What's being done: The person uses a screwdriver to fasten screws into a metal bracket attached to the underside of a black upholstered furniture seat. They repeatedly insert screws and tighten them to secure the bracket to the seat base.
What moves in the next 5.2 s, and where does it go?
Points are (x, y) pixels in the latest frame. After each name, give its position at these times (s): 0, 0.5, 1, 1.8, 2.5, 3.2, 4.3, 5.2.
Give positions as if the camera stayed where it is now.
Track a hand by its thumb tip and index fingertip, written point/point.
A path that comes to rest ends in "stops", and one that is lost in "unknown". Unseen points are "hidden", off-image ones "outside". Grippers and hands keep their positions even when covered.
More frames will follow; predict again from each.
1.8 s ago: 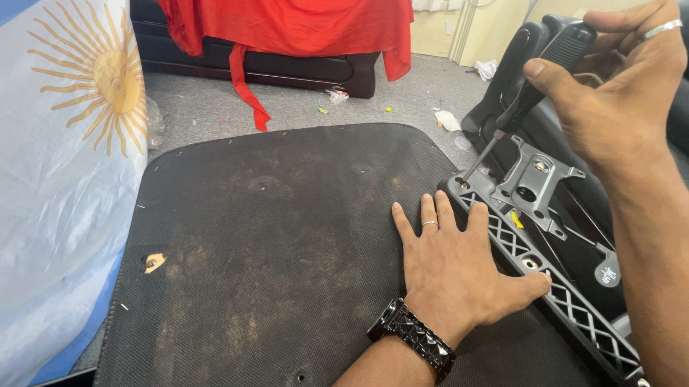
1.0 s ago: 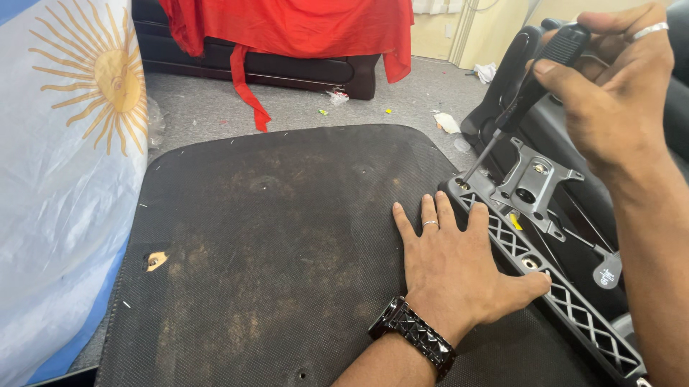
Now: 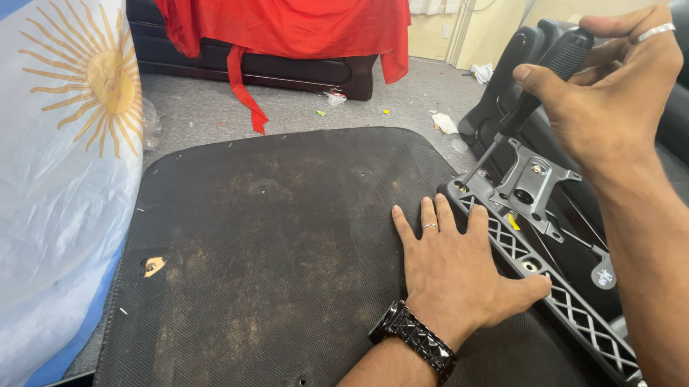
black-handled screwdriver: (523, 109) hidden hidden hidden (629, 348) hidden outside outside
black lattice armrest bracket: (545, 284) (545, 284) (548, 274) (539, 278) (535, 273) (531, 264) (528, 272) (543, 282)
brass-colored screw: (462, 189) (447, 178) stops
left hand: (544, 288)/(467, 204) (547, 286)/(468, 202) (554, 279)/(472, 197) (536, 274)/(465, 195) (525, 271)/(465, 195) (524, 258)/(461, 188) (530, 272)/(467, 187) (614, 320)/(566, 310)
right hand: (532, 81)/(590, 34) (572, 173)/(613, 158) (560, 267)/(575, 260) (564, 302)/(564, 299) (593, 292)/(582, 297) (585, 287)/(568, 299) (600, 337)/(581, 338) outside

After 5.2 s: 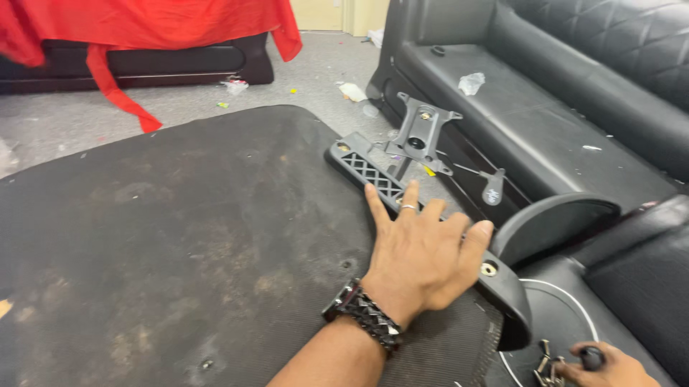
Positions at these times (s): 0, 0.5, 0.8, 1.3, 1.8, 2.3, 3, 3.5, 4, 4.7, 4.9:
black-handled screwdriver: (592, 363) (577, 345) (579, 313) (577, 250) (494, 191) (442, 167) (428, 150) hidden hidden (440, 149) (452, 163)
black lattice armrest bracket: (422, 213) (433, 210) (432, 215) (430, 214) (425, 208) (401, 181) (392, 170) (383, 172) (385, 173) (394, 170) (395, 173)
brass-colored screw: hidden hidden (524, 284) (506, 209) (426, 166) (384, 150) (376, 142) (369, 136) (378, 137) (382, 137) (387, 144)
left hand: (485, 231)/(458, 234) (485, 221)/(465, 224) (484, 226)/(465, 227) (476, 221)/(463, 206) (439, 183)/(422, 178) (395, 148)/(389, 163) (382, 145)/(382, 163) (376, 138)/(376, 157) (384, 140)/(382, 162) (389, 140)/(386, 156) (394, 150)/(384, 157)
right hand: (554, 351)/(574, 346) (551, 343)/(558, 340) (534, 284)/(537, 282) (513, 207)/(522, 203) (438, 156)/(449, 151) (393, 140)/(398, 137) (381, 137)/(391, 146) (401, 125)/(407, 137) (411, 127)/(421, 147) (415, 164)/(411, 161) (417, 168)/(417, 163)

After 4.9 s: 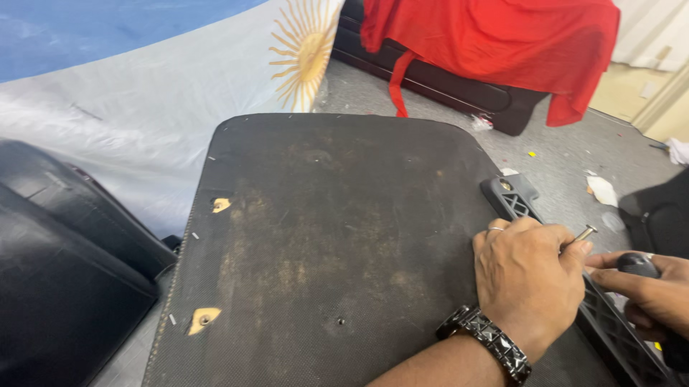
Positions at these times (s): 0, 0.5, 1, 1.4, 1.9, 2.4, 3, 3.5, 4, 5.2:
black-handled screwdriver: (652, 301) outside outside outside outside outside outside outside outside (670, 347)
black lattice armrest bracket: (564, 269) (590, 297) (593, 314) (593, 316) (594, 316) (591, 313) (592, 315) (591, 317) (587, 317) (583, 309)
brass-colored screw: (581, 236) (614, 265) (606, 267) (605, 271) (604, 271) (603, 269) (609, 291) (630, 304) (605, 292) (575, 295)
left hand: (588, 247)/(568, 247) (619, 278)/(599, 268) (606, 284)/(589, 279) (603, 289)/(586, 284) (604, 289)/(586, 285) (600, 286)/(581, 279) (608, 307)/(597, 293) (626, 320)/(619, 306) (551, 274)/(557, 261) (558, 291)/(557, 268)
right hand: (594, 278)/(596, 272) (620, 295)/(621, 302) (632, 341)/(630, 348) (632, 346)/(630, 355) (631, 342)/(627, 352) (628, 343)/(625, 349) outside/(682, 295) (651, 298)/(646, 303) (625, 301)/(646, 296) (585, 314)/(607, 306)

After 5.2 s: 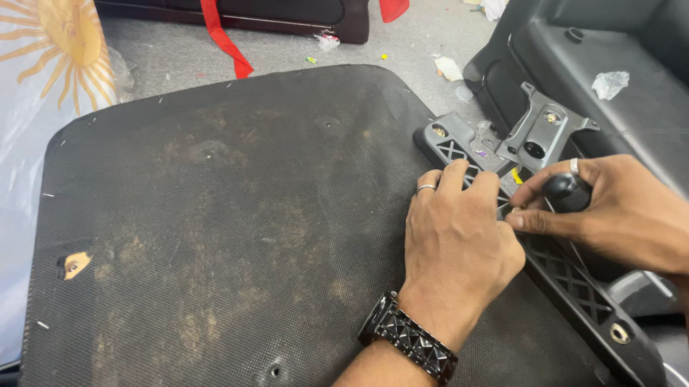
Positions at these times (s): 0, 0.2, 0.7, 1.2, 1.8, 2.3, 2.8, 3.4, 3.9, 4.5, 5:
black-handled screwdriver: (587, 228) (606, 238) (584, 225) (582, 228) (578, 226) (580, 224) (674, 225) (650, 128) (645, 129) (631, 120) (633, 125)
brass-colored screw: (506, 215) (513, 214) (512, 215) (510, 214) (508, 213) (506, 214) (516, 217) (517, 223) (515, 227) (518, 225) (523, 231)
left hand: (495, 223)/(487, 198) (496, 222)/(489, 197) (501, 233)/(489, 208) (499, 232)/(500, 198) (505, 237)/(499, 193) (508, 237)/(497, 196) (507, 230)/(500, 195) (515, 228)/(501, 209) (514, 224)/(502, 207) (516, 223)/(504, 206) (511, 228)/(507, 207)
right hand: (515, 226)/(528, 209) (527, 224)/(535, 206) (523, 221)/(528, 211) (523, 220)/(526, 207) (518, 217)/(523, 204) (514, 217)/(527, 209) (665, 170)/(666, 98) outside (679, 78)/outside outside outside

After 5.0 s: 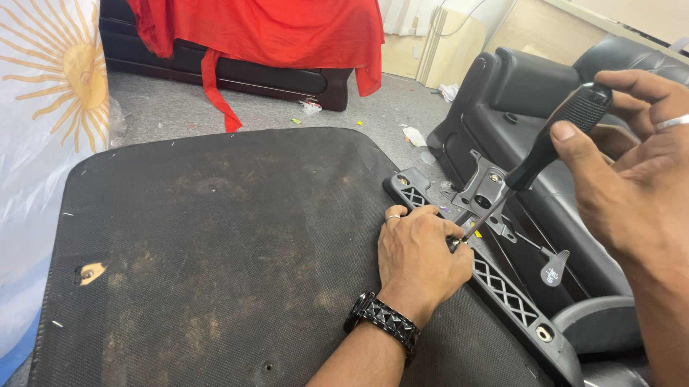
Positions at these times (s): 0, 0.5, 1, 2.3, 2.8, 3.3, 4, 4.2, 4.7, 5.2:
black-handled screwdriver: (527, 170) (527, 166) (538, 171) (553, 177) (545, 173) (547, 174) (544, 172) (540, 171) (549, 172) (547, 173)
brass-colored screw: (463, 242) (461, 238) (474, 242) (495, 250) stops
right hand: (551, 133)/(608, 76) (560, 129)/(607, 78) (554, 131)/(607, 85) (578, 135)/(621, 83) (569, 133)/(609, 82) (569, 130)/(612, 82) (564, 128)/(605, 80) (551, 125)/(601, 81) (572, 130)/(614, 85) (566, 127)/(613, 80)

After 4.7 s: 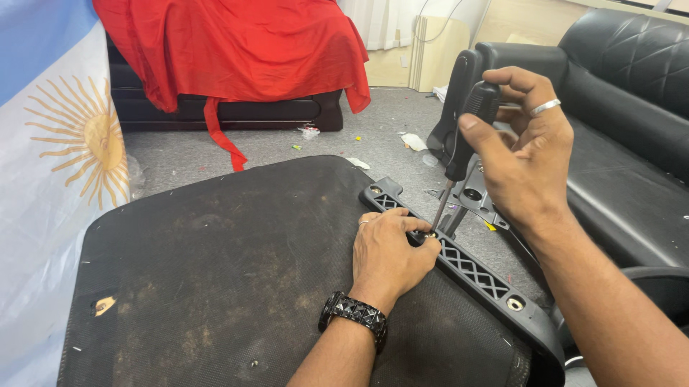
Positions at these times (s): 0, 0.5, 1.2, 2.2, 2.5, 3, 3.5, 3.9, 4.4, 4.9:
right hand: (466, 126)/(489, 85) (464, 124)/(488, 81) (468, 126)/(491, 83) (462, 117)/(484, 77) (454, 117)/(486, 78) (467, 122)/(485, 83) (455, 120)/(481, 82) (450, 115)/(477, 76) (462, 123)/(482, 84) (467, 128)/(495, 88)

